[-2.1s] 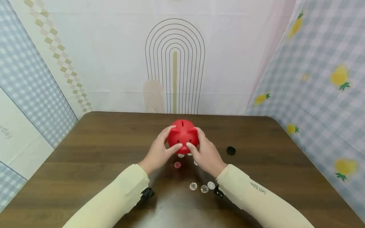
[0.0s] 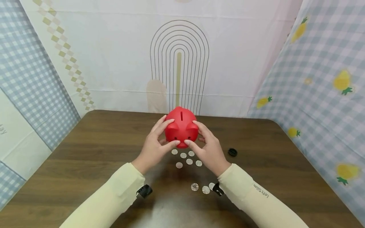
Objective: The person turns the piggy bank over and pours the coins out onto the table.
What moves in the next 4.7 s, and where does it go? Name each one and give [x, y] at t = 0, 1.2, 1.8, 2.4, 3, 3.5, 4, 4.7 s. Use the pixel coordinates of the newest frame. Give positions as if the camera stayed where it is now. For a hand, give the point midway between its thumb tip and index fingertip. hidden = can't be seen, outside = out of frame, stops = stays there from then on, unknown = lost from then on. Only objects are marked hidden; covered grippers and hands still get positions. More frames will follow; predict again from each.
red piggy bank: [181, 127] [170, 129] [166, 131] [162, 134] [159, 136] [158, 139] stops
left hand: [178, 130] [167, 130] [163, 131] [159, 133] [156, 134] [155, 136] stops
right hand: [190, 132] [178, 131] [173, 132] [170, 134] [166, 135] [165, 137] stops

